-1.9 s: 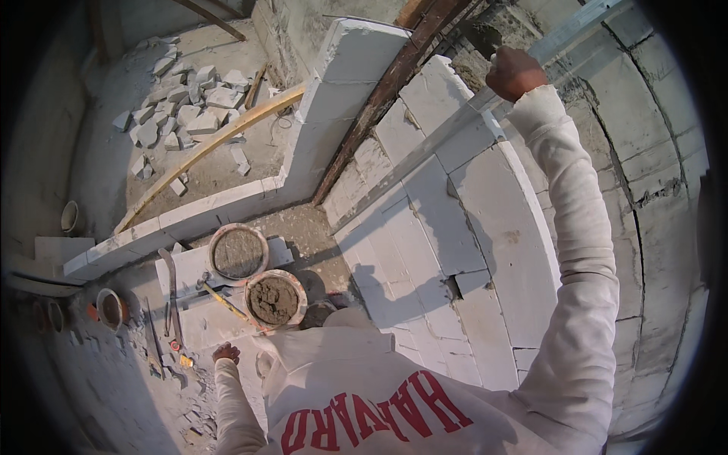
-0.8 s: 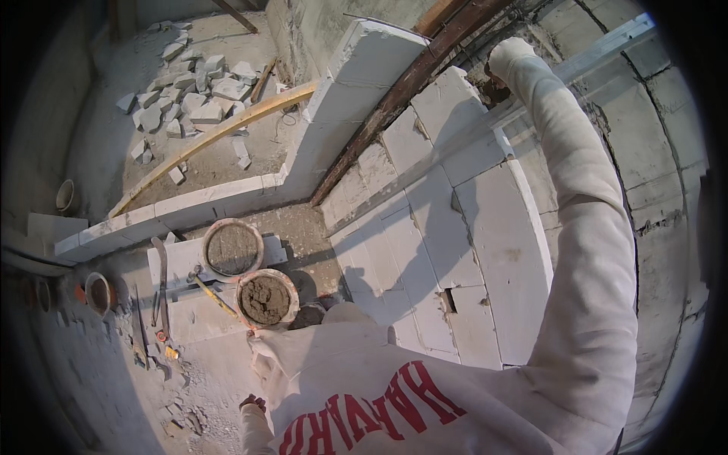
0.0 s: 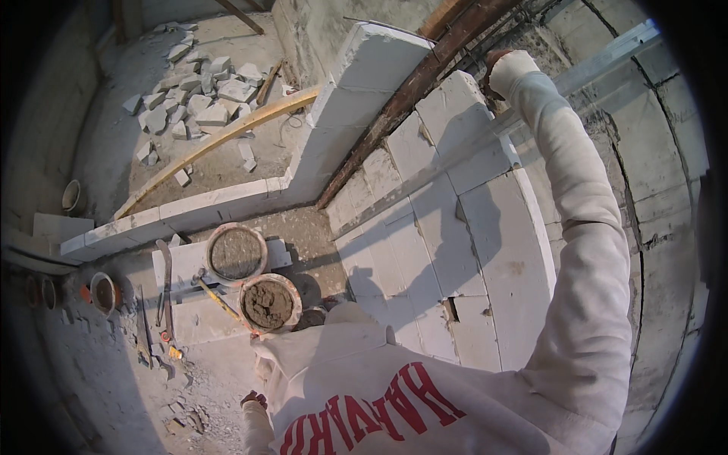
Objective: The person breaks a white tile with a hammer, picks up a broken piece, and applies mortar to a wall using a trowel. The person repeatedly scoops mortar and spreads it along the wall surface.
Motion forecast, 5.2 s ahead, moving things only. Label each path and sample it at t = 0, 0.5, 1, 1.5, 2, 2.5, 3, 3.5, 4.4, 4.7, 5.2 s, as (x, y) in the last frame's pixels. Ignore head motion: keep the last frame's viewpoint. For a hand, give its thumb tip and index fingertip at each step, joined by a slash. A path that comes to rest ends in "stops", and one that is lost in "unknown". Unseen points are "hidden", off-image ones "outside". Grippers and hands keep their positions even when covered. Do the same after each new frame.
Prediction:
wooden-handled masonry trowel: (489, 86) (517, 67) (569, 168) (524, 131) (552, 136) (298, 303) (287, 311) (353, 291) (542, 150) (537, 149) (306, 307)
left hand: (251, 391)/(254, 392) (244, 380)/(247, 382) (220, 360)/(223, 361) (228, 353)/(231, 355) (248, 390)/(251, 393) (236, 385)/(238, 386) (244, 394)/(244, 395) (232, 353)/(233, 356) (217, 373)/(221, 375) (226, 369)/(229, 368) (247, 365)/(248, 366)
right hand: (499, 79)/(501, 78) (536, 81)/(544, 82) (583, 204)/(582, 204) (534, 142)/(538, 143) (559, 161)/(557, 174) (324, 316)/(324, 305) (293, 323)/(293, 318) (377, 319)/(377, 315) (543, 179)/(545, 178) (542, 172)/(548, 172) (331, 327)/(331, 318)

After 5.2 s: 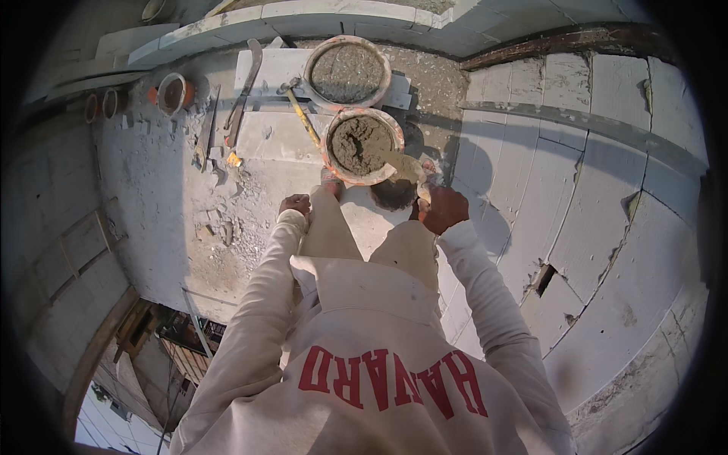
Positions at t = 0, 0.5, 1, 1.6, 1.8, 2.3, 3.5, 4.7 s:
wooden-handled masonry trowel: (411, 171) (397, 154) (375, 169) (516, 213) (656, 310) hidden hidden (374, 132)
left hand: (306, 199)/(307, 199) (331, 152)/(334, 156) (333, 153)/(333, 154) (287, 191)/(289, 192) (284, 180)/(286, 182) (275, 154)/(284, 152) (261, 176)/(264, 175) (334, 135)/(331, 135)
right hand: (427, 211)/(432, 200) (392, 181)/(402, 174) (372, 184)/(375, 189) (510, 268)/(503, 273) (629, 357)/(623, 353) unknown

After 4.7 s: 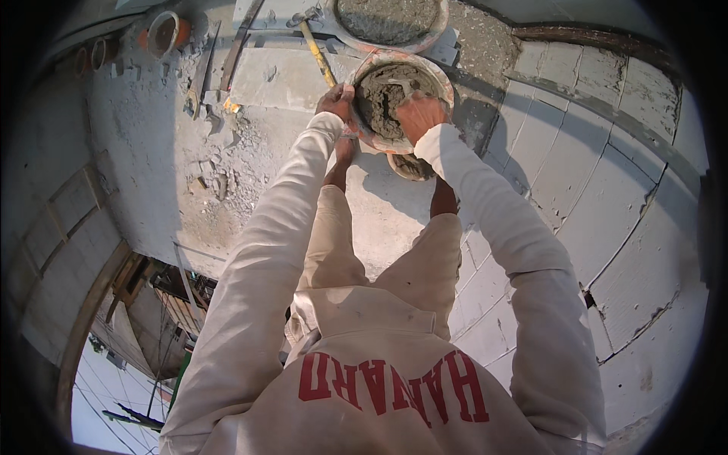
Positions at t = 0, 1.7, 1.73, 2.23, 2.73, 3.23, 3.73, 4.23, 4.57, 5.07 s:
left hand: (352, 87)/(348, 87) (294, 126)/(296, 128) (295, 118)/(298, 120) (262, 153)/(267, 154) (271, 172)/(275, 173) (282, 196)/(285, 196) (280, 178)/(283, 178) (285, 174)/(287, 175) stops

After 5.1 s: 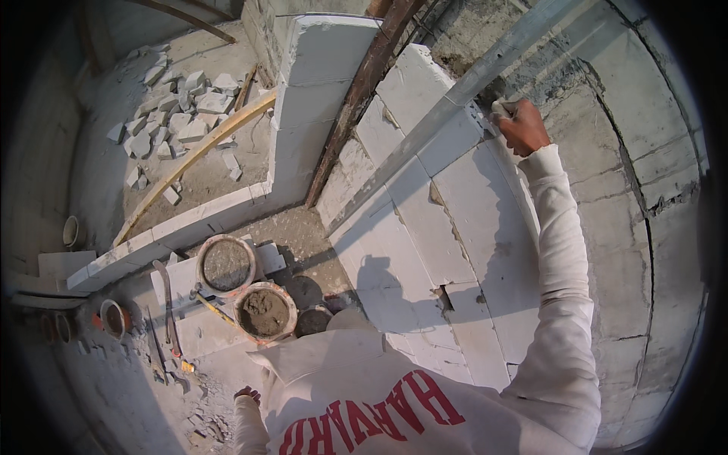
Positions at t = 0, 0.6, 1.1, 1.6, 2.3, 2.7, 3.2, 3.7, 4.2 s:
wooden-handled masonry trowel: (493, 96) (458, 70) (336, 210) (276, 287) (282, 310) (275, 317) (284, 307) (538, 181) (511, 85)
left hand: (242, 384)/(244, 384) (244, 383)/(246, 384) (240, 386)/(242, 387) (252, 375)/(254, 378) (258, 321)/(261, 323) (243, 321)/(245, 322) (240, 356)/(240, 356) (229, 338)/(234, 338) (215, 361)/(220, 358)
right hand: (499, 113)/(504, 120) (461, 119)/(469, 111) (432, 67)/(443, 59) (303, 298)/(298, 287) (289, 323)/(293, 316) (288, 331)/(290, 330) (313, 328)/(316, 333) (559, 222)/(546, 223) (510, 115)/(510, 110)

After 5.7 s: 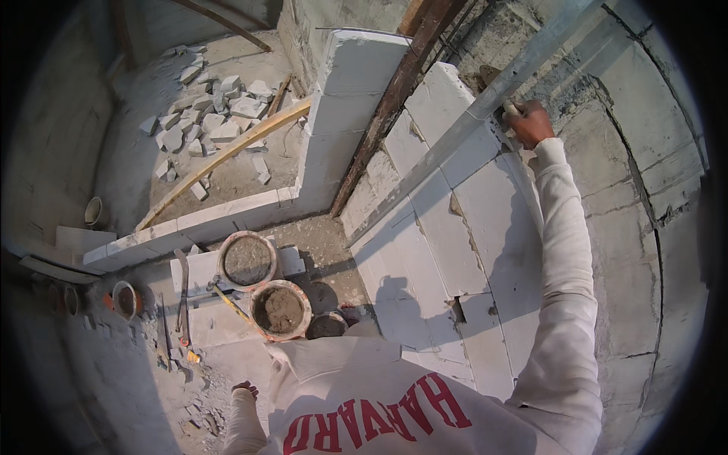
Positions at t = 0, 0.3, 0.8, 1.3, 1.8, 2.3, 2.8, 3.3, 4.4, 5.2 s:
wooden-handled masonry trowel: (494, 85) (489, 87) (540, 147) (307, 304) (291, 317) (287, 318) (480, 247) (523, 94) (492, 95) (490, 93)
left hand: (245, 379)/(248, 380) (256, 384)/(257, 384) (247, 382)/(249, 381) (257, 323)/(257, 327) (276, 319)/(278, 327) (258, 336)/(259, 337) (243, 337)/(247, 337) (223, 320)/(229, 319) (241, 365)/(244, 364) (251, 381)/(253, 382)
right hand: (509, 116)/(516, 111) (505, 118)/(507, 117) (542, 173)/(544, 189) (317, 318)/(314, 307) (294, 328)/(298, 330) (303, 333)/(305, 334) (514, 283)/(505, 289) (525, 120)/(529, 112) (513, 124)/(511, 119) (509, 117)/(510, 118)

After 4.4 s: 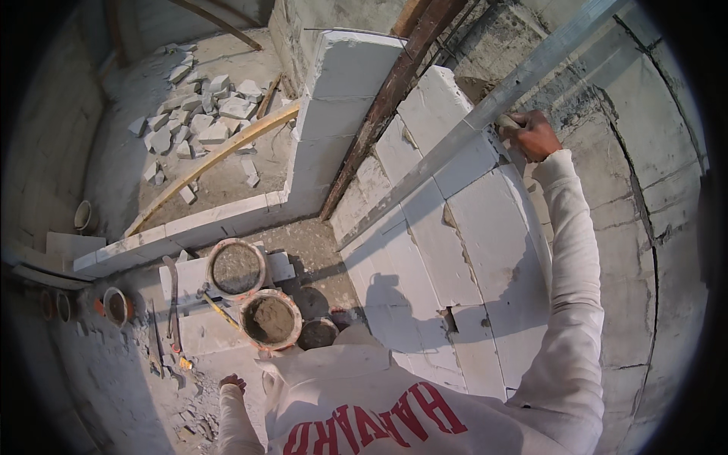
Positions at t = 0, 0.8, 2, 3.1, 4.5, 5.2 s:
wooden-handled masonry trowel: (487, 100) (484, 98) (286, 300) (337, 296) (496, 119) (507, 104)
left hand: (233, 375)/(236, 373) (243, 389)/(245, 390) (250, 333)/(246, 331) (239, 337)/(240, 337) (229, 385)/(232, 384) (233, 393)/(236, 392)
right hand: (508, 132)/(506, 126) (504, 124)/(505, 124) (297, 318)/(292, 309) (358, 322)/(357, 323) (502, 132)/(504, 126) (508, 122)/(514, 116)

